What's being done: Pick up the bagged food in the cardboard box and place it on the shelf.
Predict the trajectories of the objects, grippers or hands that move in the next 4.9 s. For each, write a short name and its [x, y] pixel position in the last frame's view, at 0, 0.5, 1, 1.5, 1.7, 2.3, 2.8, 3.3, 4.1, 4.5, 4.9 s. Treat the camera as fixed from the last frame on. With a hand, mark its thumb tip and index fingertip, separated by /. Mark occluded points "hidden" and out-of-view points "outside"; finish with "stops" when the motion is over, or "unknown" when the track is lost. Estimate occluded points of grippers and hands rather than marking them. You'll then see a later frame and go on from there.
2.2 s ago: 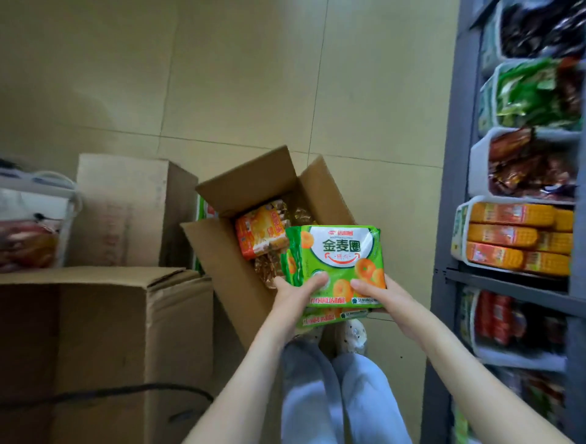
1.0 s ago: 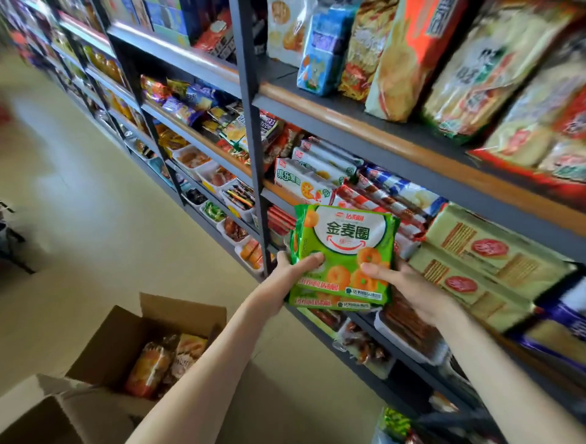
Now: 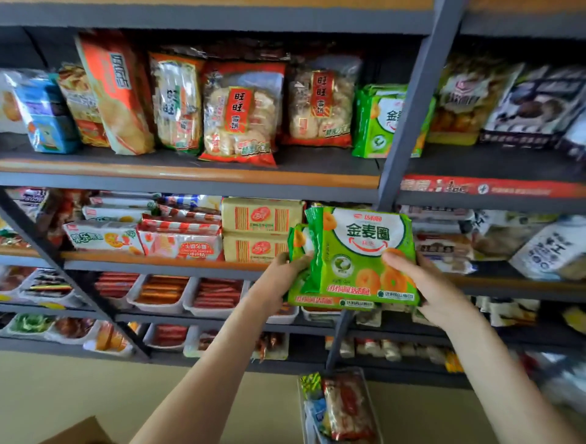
green biscuit ring packet: [364, 256] [537, 233] outside [511, 118] [492, 123] [475, 146] [430, 145] [407, 145] [395, 143] [416, 141] [412, 140]
green biscuit ring packet: [307, 270] [426, 249] [522, 147] [423, 126] [410, 131] [414, 125] [418, 104] stops
left hand: [313, 257]/[307, 255] [411, 235]/[391, 224] [509, 126]/[485, 120] [412, 117]/[386, 120] [397, 120]/[380, 124] [418, 118]/[389, 107] [467, 133]/[439, 100] [445, 137]/[406, 112] [427, 140]/[391, 121] [457, 162]/[430, 149] [425, 252]/[424, 238]
right hand: [380, 256]/[376, 244] [554, 240]/[558, 237] outside [532, 117]/[532, 105] [515, 119]/[509, 104] [488, 150]/[495, 125] [450, 151]/[446, 128] [433, 155]/[434, 134] [426, 163]/[433, 139] [454, 161]/[454, 154] [427, 241]/[425, 239]

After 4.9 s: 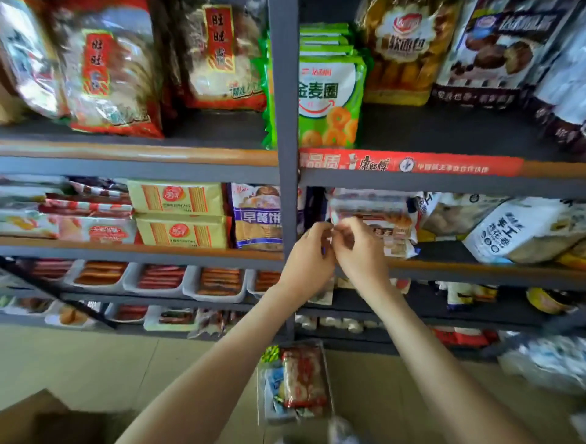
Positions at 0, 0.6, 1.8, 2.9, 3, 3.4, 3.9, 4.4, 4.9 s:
yellow and red pie bag: hidden outside outside outside outside outside outside outside [202, 306]
left hand: [330, 244]/[334, 226] [117, 402]/[126, 398] outside outside outside outside outside outside/[13, 272] [146, 327]/[200, 271]
right hand: [335, 231]/[334, 228] [129, 370]/[136, 369] outside outside outside outside outside [63, 289]/[120, 255] [287, 304]/[309, 252]

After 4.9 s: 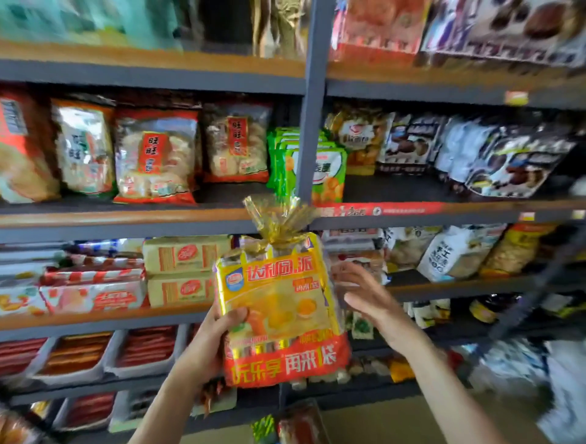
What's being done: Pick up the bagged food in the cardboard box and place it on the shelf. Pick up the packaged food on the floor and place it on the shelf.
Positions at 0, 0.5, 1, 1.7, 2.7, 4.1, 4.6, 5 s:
yellow and red pie bag: [280, 309] [445, 233] [489, 217] outside [575, 155] hidden hidden hidden
left hand: [255, 321]/[257, 295] [425, 236]/[394, 228] [459, 216]/[437, 208] outside [540, 184]/[562, 146] [450, 343]/[457, 338] outside outside
right hand: [342, 294]/[339, 266] [472, 229]/[469, 208] [518, 222]/[520, 205] outside [557, 171]/[581, 144] [447, 331]/[441, 330] outside/[287, 443] outside

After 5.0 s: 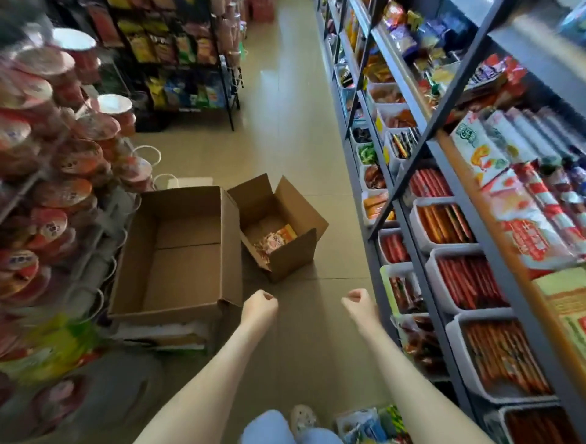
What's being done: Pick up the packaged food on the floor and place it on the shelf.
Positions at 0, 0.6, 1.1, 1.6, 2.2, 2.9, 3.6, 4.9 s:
golden soft bread bag: [277, 241] [277, 241] [276, 236] [276, 242] [285, 178] [388, 185] outside hidden
left hand: [271, 299]/[274, 298] [260, 216]/[260, 217] [281, 244]/[281, 251] [276, 242]/[266, 254] [279, 175]/[267, 180] [371, 174]/[366, 169] outside unknown
right hand: [343, 299]/[347, 294] [293, 213]/[298, 208] [278, 230]/[275, 217] [274, 234]/[279, 229] [306, 176]/[313, 179] [429, 203]/[432, 195] outside unknown

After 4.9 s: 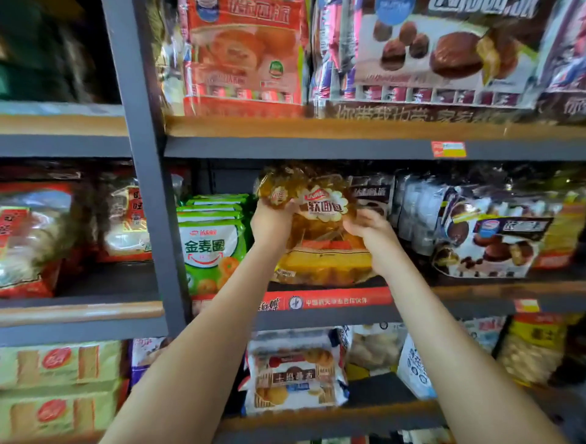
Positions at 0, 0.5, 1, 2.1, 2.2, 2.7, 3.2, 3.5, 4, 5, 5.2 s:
golden soft bread bag: [320, 227] [306, 212] [295, 213] [287, 253] stops
left hand: [293, 197]/[276, 200] [306, 217]/[265, 183] [276, 233]/[290, 194] outside/[230, 436] outside outside outside outside outside outside outside
right hand: [341, 220]/[349, 208] [316, 250]/[340, 195] [301, 239]/[331, 192] [250, 442]/[248, 424] outside outside outside outside outside outside outside/[16, 254]

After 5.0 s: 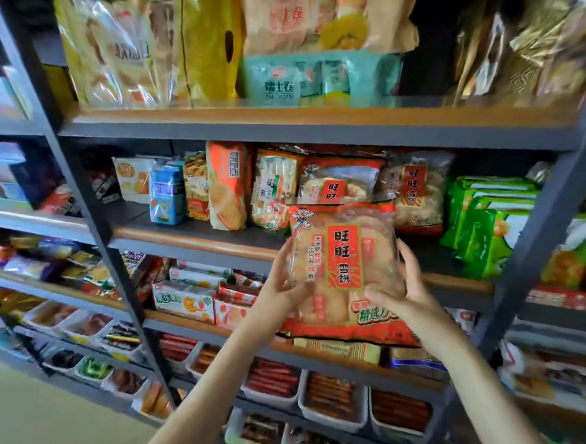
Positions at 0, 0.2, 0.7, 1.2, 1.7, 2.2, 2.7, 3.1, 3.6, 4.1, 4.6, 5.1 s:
red round rice cracker bag: [346, 270] [361, 254] [328, 204] [418, 198] [408, 197] stops
left hand: [313, 283]/[296, 241] [334, 265]/[319, 224] [310, 225]/[303, 184] [391, 211]/[384, 169] [355, 243]/[372, 194] [361, 230]/[365, 190] [420, 346]/[425, 328] outside outside outside outside outside/[339, 432]
right hand: [363, 286]/[393, 235] [378, 274]/[407, 226] [352, 225]/[374, 198] [442, 221]/[486, 189] [407, 221]/[442, 171] [397, 230]/[409, 185] [444, 351]/[451, 329] outside outside outside outside outside/[397, 442]

